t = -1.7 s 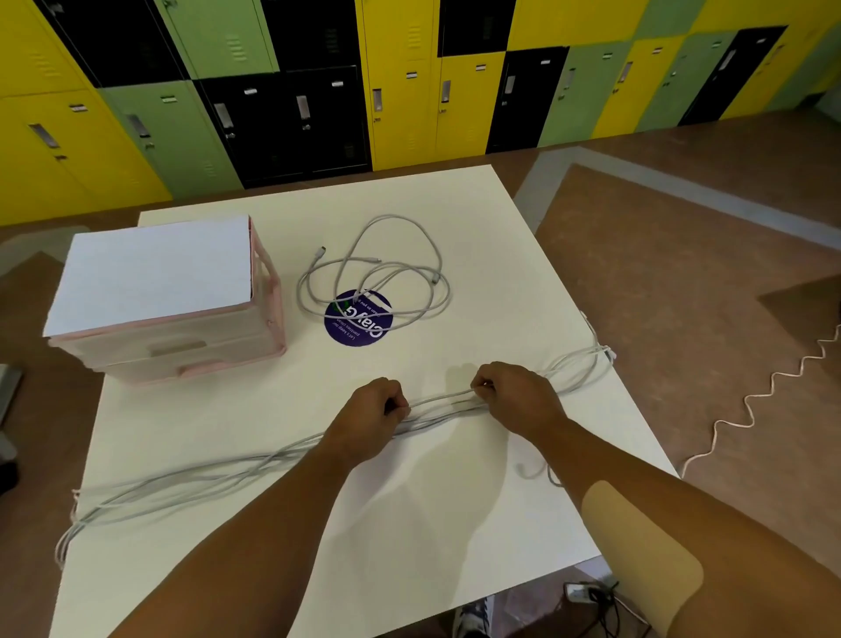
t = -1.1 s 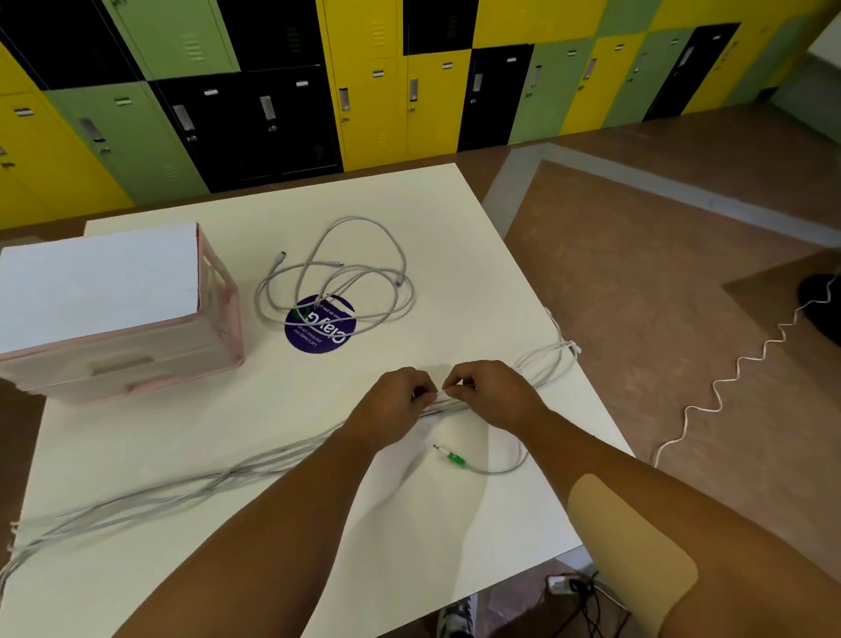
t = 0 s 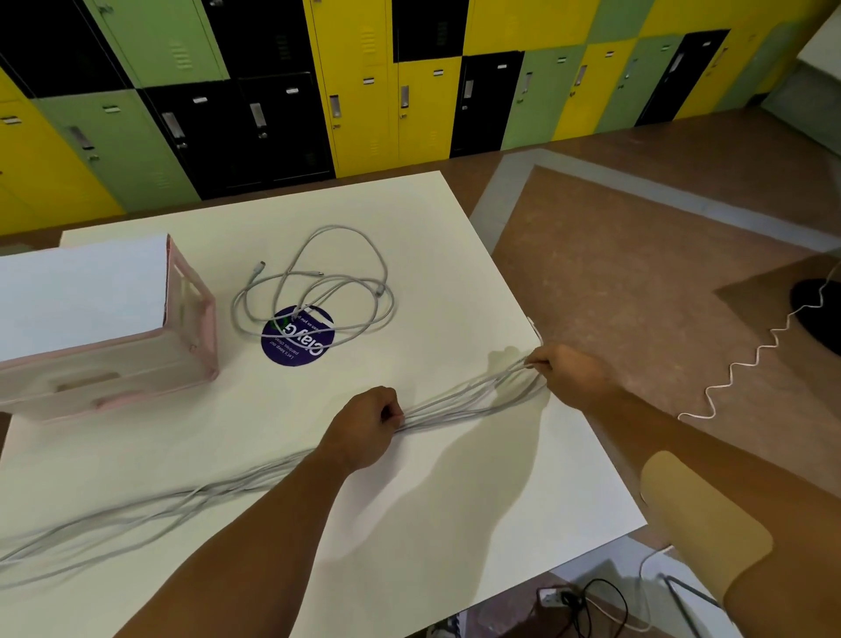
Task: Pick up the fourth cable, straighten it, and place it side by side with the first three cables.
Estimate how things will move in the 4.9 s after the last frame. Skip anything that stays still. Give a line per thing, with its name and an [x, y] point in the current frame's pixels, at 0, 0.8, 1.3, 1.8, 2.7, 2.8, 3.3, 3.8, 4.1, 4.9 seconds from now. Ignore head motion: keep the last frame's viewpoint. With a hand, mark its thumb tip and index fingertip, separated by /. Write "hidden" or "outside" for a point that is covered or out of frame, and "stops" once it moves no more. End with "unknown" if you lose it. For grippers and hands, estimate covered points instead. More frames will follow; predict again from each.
bundle of grey cables: [315, 455] [315, 455] [315, 455] [327, 450] [423, 417] [429, 415] [400, 414] [396, 410] [400, 413] [380, 413]
left hand: [396, 418]/[393, 423] [395, 423]/[392, 425] [395, 419]/[396, 425] [399, 420]/[397, 422] [510, 389]/[505, 382] [504, 384]/[503, 384] [497, 369]/[492, 377] [545, 350]/[541, 347] [540, 345]/[529, 361] [489, 370]/[486, 386]
right hand: [535, 363]/[526, 366] [570, 356]/[553, 356] [562, 360]/[548, 361] [521, 374]/[503, 367] [560, 373]/[541, 354] [559, 369]/[549, 362] [559, 362]/[559, 374] [564, 361]/[565, 371] [559, 356]/[552, 362] [523, 365]/[547, 371]

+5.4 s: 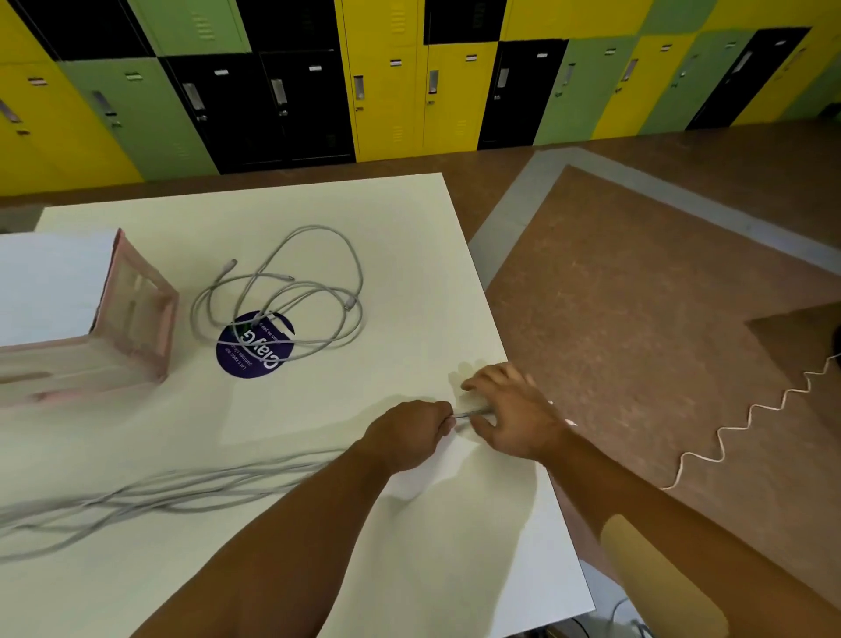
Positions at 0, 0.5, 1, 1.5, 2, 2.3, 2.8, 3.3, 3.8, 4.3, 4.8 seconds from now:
bundle of grey cables: [309, 467] [291, 461] [280, 452] [278, 454] [288, 449] [288, 441] [287, 436] [287, 440] [282, 441] [279, 439] [265, 453]
left hand: [451, 415]/[442, 429] [421, 427]/[401, 442] [322, 443]/[313, 452] [313, 440]/[307, 445] [279, 450]/[270, 454] [202, 468]/[197, 476] [152, 475]/[140, 488] [167, 470]/[162, 477] [66, 503]/[51, 518] outside outside
right hand: [473, 418]/[465, 391] [447, 409]/[455, 425] [456, 402]/[462, 420] [393, 439]/[376, 408] [342, 439]/[327, 438] [334, 433]/[321, 436] [316, 444]/[312, 437] [186, 466]/[186, 460] [190, 468]/[192, 475] [187, 468]/[192, 472] [56, 514]/[71, 497]

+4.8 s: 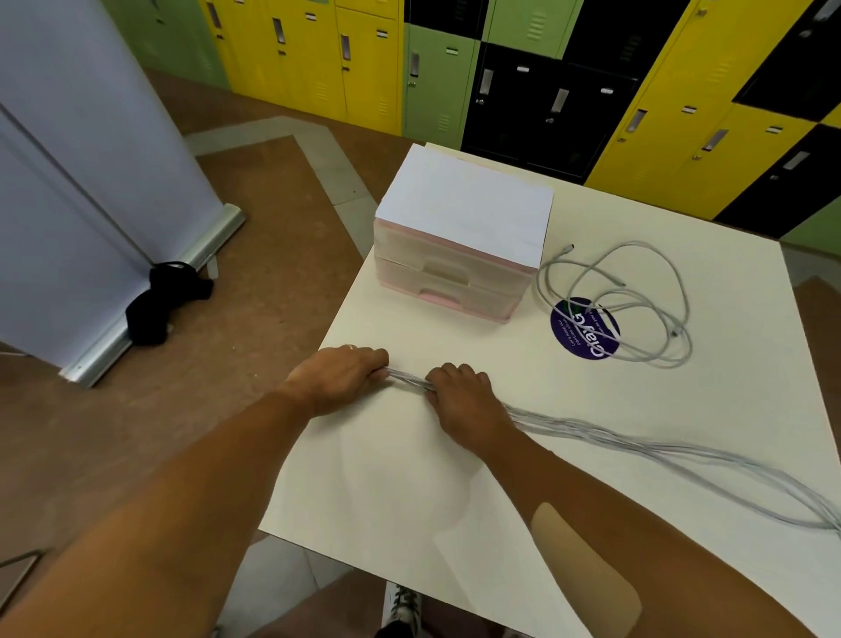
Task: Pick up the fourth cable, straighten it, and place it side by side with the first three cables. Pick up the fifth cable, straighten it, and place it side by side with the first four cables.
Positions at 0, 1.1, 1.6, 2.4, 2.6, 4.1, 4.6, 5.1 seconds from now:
light grey cable with white plug: [620, 314] [620, 314] [620, 314] [617, 318] [619, 319] [586, 331] [556, 334] [547, 360]
grey cable with grey plugs: [611, 284] [611, 284] [611, 284] [614, 286] [618, 287] [615, 326] [612, 326] [603, 334]
left hand: [386, 370]/[369, 377] [342, 370]/[350, 371] [403, 379]/[389, 363] [566, 328]/[581, 314] [580, 320]/[576, 325] [586, 277]/[599, 285] [464, 333]/[477, 343] [386, 295]/[389, 303]
right hand: [430, 390]/[430, 381] [459, 411]/[450, 410] [513, 387]/[516, 387] [664, 355]/[650, 337] [665, 357]/[654, 353] [592, 335]/[608, 318] [502, 311]/[513, 293] [497, 348]/[492, 356]

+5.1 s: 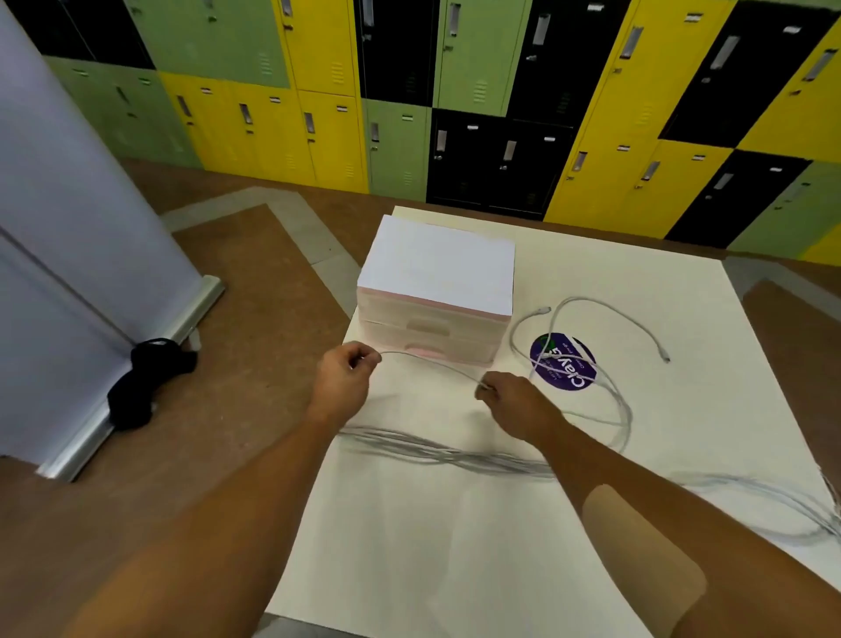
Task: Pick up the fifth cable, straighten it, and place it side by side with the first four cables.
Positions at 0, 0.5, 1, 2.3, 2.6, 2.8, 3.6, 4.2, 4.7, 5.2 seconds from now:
light grey cable with white plug: [532, 399] [587, 365] [627, 320] [611, 375] [603, 367] [607, 364] [577, 355] [526, 355] [505, 369] [501, 369]
grey cable with grey plugs: [578, 368] [549, 385] [589, 375] [568, 395] stops
left hand: [375, 357]/[379, 364] [392, 373]/[395, 379] [458, 377]/[460, 385] [545, 338]/[537, 343] [519, 348]/[522, 365] [517, 362]/[512, 376] [462, 388]/[455, 394] [374, 402]/[379, 405] [331, 424]/[332, 425] [327, 428]/[333, 431]
right hand: [485, 393]/[481, 401] [645, 347]/[636, 365] [642, 285]/[682, 268] [559, 343]/[542, 351] [533, 357]/[525, 358] [522, 367]/[513, 366] [490, 393]/[495, 404] [435, 406]/[429, 413] [421, 427]/[415, 434] [438, 431]/[439, 445]

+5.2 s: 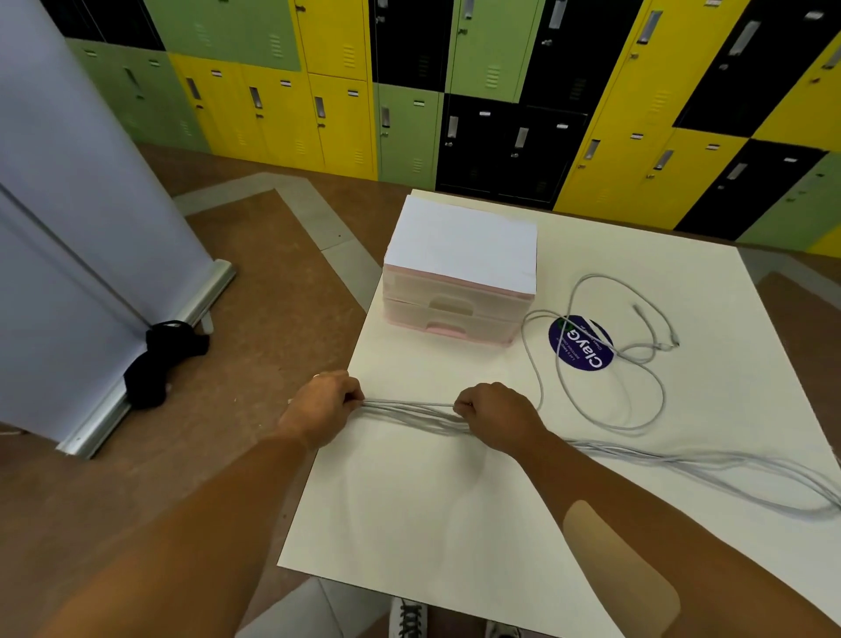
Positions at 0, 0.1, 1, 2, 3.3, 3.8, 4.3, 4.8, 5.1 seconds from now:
light grey cable with white plug: [528, 345] [530, 347] [541, 377] [550, 425] [592, 440] [614, 442] [596, 433] [592, 431] [582, 430]
left hand: [354, 402]/[359, 405] [348, 401]/[357, 403] [471, 396]/[475, 386] [470, 414]/[466, 418] [591, 428]/[592, 420] [594, 435]/[592, 437] [587, 429]/[588, 432] [584, 429]/[586, 432] [570, 428]/[571, 431]
right hand: [461, 406]/[463, 420] [475, 409]/[469, 413] [480, 398]/[482, 401] [561, 424]/[560, 430] [611, 448]/[604, 444] [638, 447]/[651, 456] [666, 444]/[670, 450] [713, 435]/[710, 443] [748, 436]/[733, 440]

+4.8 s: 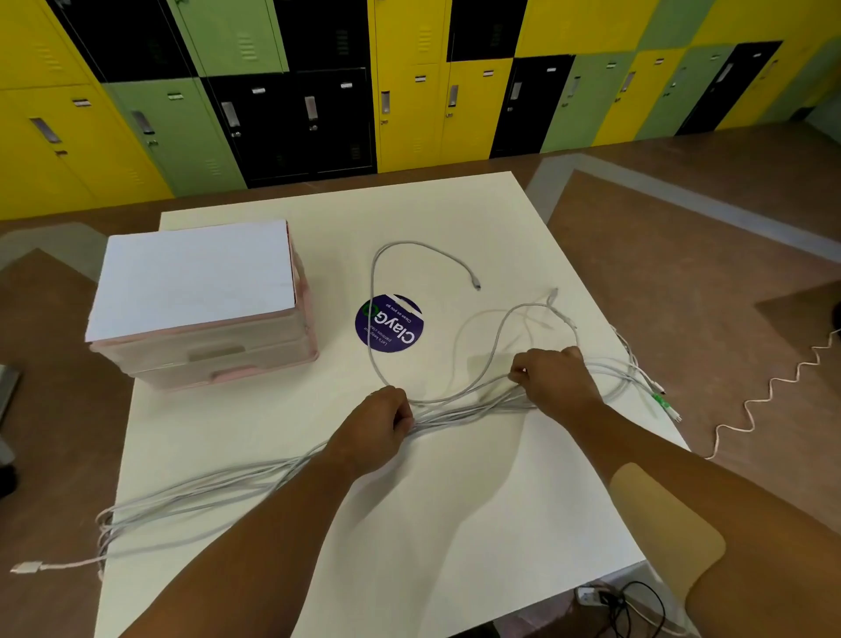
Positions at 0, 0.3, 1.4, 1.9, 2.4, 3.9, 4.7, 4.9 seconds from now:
light grey cable with white plug: [414, 414] [406, 417] [456, 406] [453, 414] [456, 411] [448, 413] [408, 422] [408, 422]
grey cable with grey plugs: [384, 379] [384, 379] [384, 379] [384, 379] [384, 379] [384, 379] [404, 394] [390, 395]
left hand: [403, 418]/[404, 422] [392, 421]/[392, 426] [527, 378]/[521, 376] [518, 387]/[519, 390] [514, 385]/[516, 391] [538, 417]/[524, 394] [466, 390]/[466, 383] [450, 385]/[452, 387]
right hand: [516, 368]/[518, 375] [543, 355]/[535, 363] [541, 361]/[536, 364] [563, 363]/[570, 367] [600, 341]/[607, 348] [627, 392]/[620, 357] [598, 343]/[589, 335] [528, 341]/[515, 333]

